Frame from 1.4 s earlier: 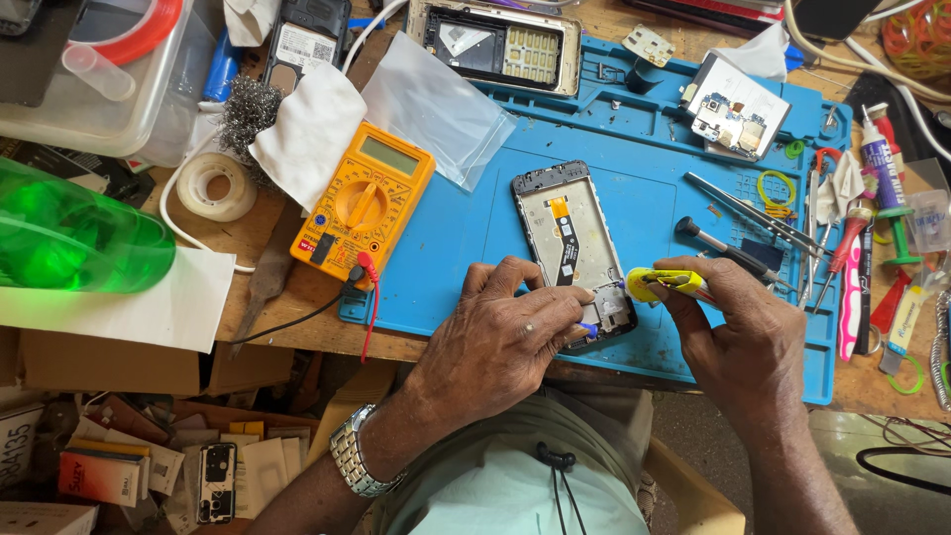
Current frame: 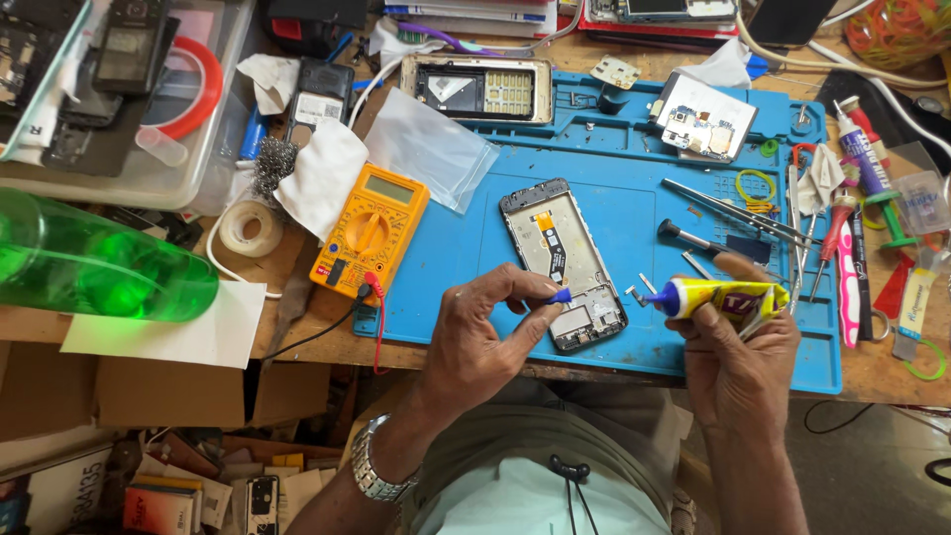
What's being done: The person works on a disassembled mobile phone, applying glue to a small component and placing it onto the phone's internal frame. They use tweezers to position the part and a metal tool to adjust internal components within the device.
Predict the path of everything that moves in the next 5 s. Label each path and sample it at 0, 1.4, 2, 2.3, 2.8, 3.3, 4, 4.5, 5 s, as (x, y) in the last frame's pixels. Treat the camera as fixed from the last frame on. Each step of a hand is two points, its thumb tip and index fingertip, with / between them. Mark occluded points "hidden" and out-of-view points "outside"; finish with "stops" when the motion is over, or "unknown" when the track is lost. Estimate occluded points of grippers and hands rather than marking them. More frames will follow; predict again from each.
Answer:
yellow glue tube: (721, 300) (687, 293) (682, 294) (646, 303) (472, 218) (468, 216) stops
small blue glue cap: (562, 296) (586, 297) (579, 296) (584, 305) hidden hidden (413, 236) stops
small thin flex cable: (640, 288) (640, 288) (640, 288) (640, 288) (640, 288) (640, 288) (643, 306) (628, 318) (605, 302)
left hand: (557, 311)/(553, 295) (577, 310)/(581, 293) (569, 304)/(576, 293) (578, 312)/(577, 292) (461, 246)/(447, 204) (466, 254)/(458, 194) (633, 327)/(629, 314) (626, 317)/(625, 320) (591, 317)/(593, 307)
right hand: (711, 302)/(727, 273) (691, 298)/(677, 283) (681, 301)/(672, 285) (635, 307)/(635, 291) (651, 316)/(689, 263) (657, 302)/(667, 265) (670, 325)/(696, 282) (700, 313)/(716, 288) (775, 334)/(779, 309)

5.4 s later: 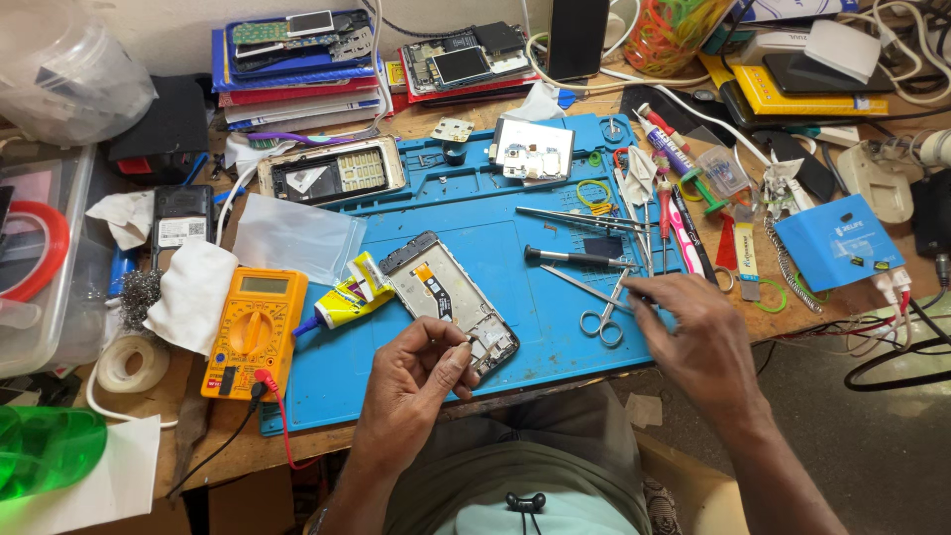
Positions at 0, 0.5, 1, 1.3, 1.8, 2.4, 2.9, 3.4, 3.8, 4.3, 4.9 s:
small thin flex cable: (475, 342) (514, 361) (497, 363) (486, 349) (459, 331) (449, 327) (451, 325) (522, 351) (503, 351) (511, 354) (501, 348)
long steel tweezers: (581, 218) (581, 218) (581, 218) (581, 218) (574, 230) (624, 215) (645, 290) (656, 314) (635, 307) (670, 301) (639, 370)
left hand: (466, 353)/(471, 351) (505, 354)/(513, 353) (482, 363)/(493, 344) (477, 357)/(481, 354) (448, 335)/(450, 329) (442, 330)/(449, 326) (448, 329)/(454, 329) (514, 351)/(516, 350) (496, 348)/(501, 353) (509, 349)/(509, 353) (489, 336)/(497, 342)
right hand: (629, 306)/(624, 285) (540, 360)/(540, 344) (654, 288)/(658, 268) (644, 313)/(641, 287) (634, 243)/(622, 223) (579, 259)/(591, 229) (585, 311)/(593, 296) (599, 335)/(609, 314) (594, 322)/(598, 292) (625, 315)/(637, 299) (570, 359)/(569, 335)

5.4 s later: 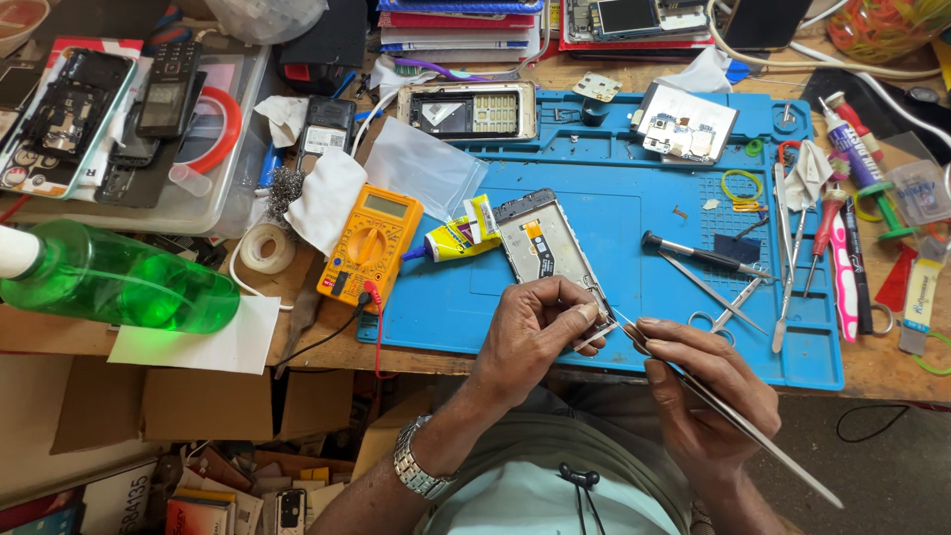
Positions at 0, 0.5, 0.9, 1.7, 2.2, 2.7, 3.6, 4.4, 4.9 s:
long steel tweezers: (724, 407) (719, 407) (721, 405) (748, 356) (739, 326) (737, 329) (738, 332) (738, 334) (741, 342)
right hand: (647, 357)/(657, 339) (641, 358)/(651, 340) (643, 359)/(653, 341) (671, 341)/(681, 321) (674, 322)/(675, 307) (673, 321)/(673, 311) (671, 324)/(674, 313) stops

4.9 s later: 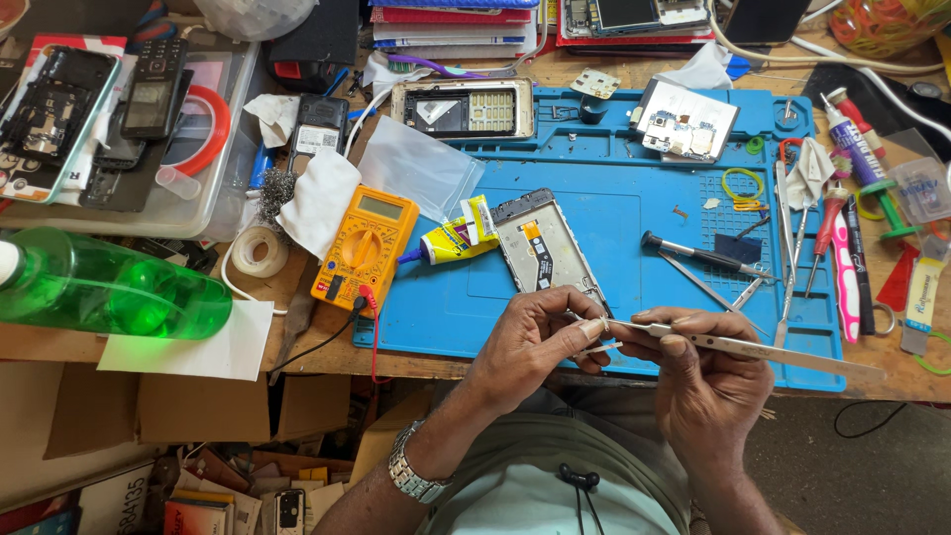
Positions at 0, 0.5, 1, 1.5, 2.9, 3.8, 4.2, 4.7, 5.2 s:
small thin flex cable: (606, 334) (606, 334) (605, 335) (605, 335) (607, 336) (605, 318) (613, 321) (607, 302) (604, 285)
long steel tweezers: (746, 348) (745, 345) (743, 344) (743, 345) (747, 343) (694, 372) (703, 349) (705, 336) (718, 392)
left hand: (596, 326)/(604, 330) (597, 325)/(605, 331) (597, 324)/(605, 330) (595, 325)/(604, 331) (596, 323)/(605, 328) (593, 310)/(601, 303) (598, 318)/(602, 312) (593, 314)/(597, 315) (578, 306)/(589, 304)
right hand: (674, 333)/(678, 323) (671, 333)/(676, 322) (671, 333)/(676, 322) (671, 334)/(675, 323) (685, 334)/(683, 321) (622, 331)/(642, 304) (628, 328)/(635, 294) (631, 306)/(644, 280) (653, 344)/(653, 314)

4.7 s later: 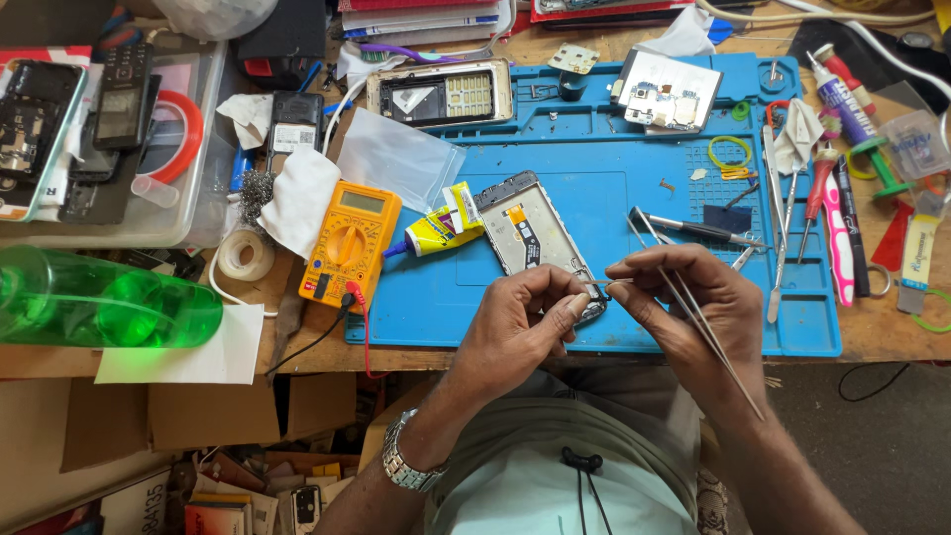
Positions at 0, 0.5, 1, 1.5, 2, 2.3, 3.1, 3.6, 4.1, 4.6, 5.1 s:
long steel tweezers: (697, 318) (711, 374) (674, 383) (673, 385) (679, 380) (678, 380) (677, 380) (677, 381) (671, 384) (664, 385) (641, 400)
left hand: (583, 301)/(588, 302) (568, 294)/(580, 291) stops
right hand: (622, 291)/(633, 263) (645, 329)/(644, 298) (604, 336)/(613, 311) (602, 335)/(609, 314) (610, 329)/(616, 309) (611, 328)/(615, 308) (609, 328)/(614, 309) (609, 327)/(614, 309) (607, 333)/(611, 312) (599, 335)/(604, 316) (592, 346)/(589, 326)

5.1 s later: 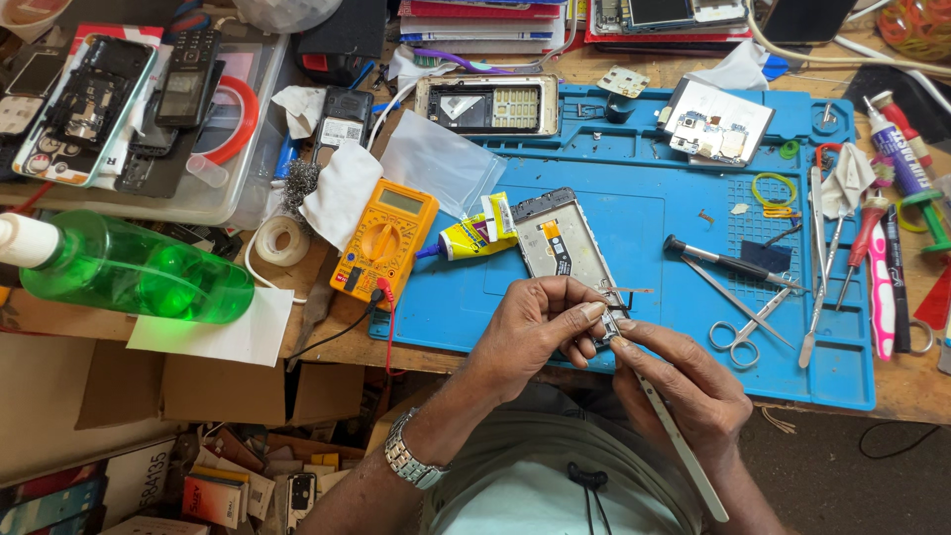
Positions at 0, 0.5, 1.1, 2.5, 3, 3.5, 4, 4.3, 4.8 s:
small thin flex cable: (627, 296) (626, 296) (626, 295) (612, 306) (603, 295) (605, 303) (600, 308) (611, 305) (627, 316)
long steel tweezers: (669, 421) (691, 406) (711, 387) (678, 428) (742, 428) (683, 376) (678, 370) (742, 262) (742, 262)
left hand: (595, 306)/(606, 310) (593, 307)/(606, 310) (594, 307)/(608, 307) (595, 307)/(599, 320) (588, 300)/(589, 314) (588, 304)/(593, 315) (589, 307)/(591, 315) (603, 315)/(603, 321) (606, 323)/(610, 317)
right hand: (620, 362)/(620, 342) (627, 354)/(631, 335) (638, 345)/(644, 326) (623, 390)/(606, 370) (660, 376)/(658, 358) (775, 328)/(773, 274) (671, 358)/(675, 324) (677, 336)/(684, 301) (649, 318)/(652, 307)

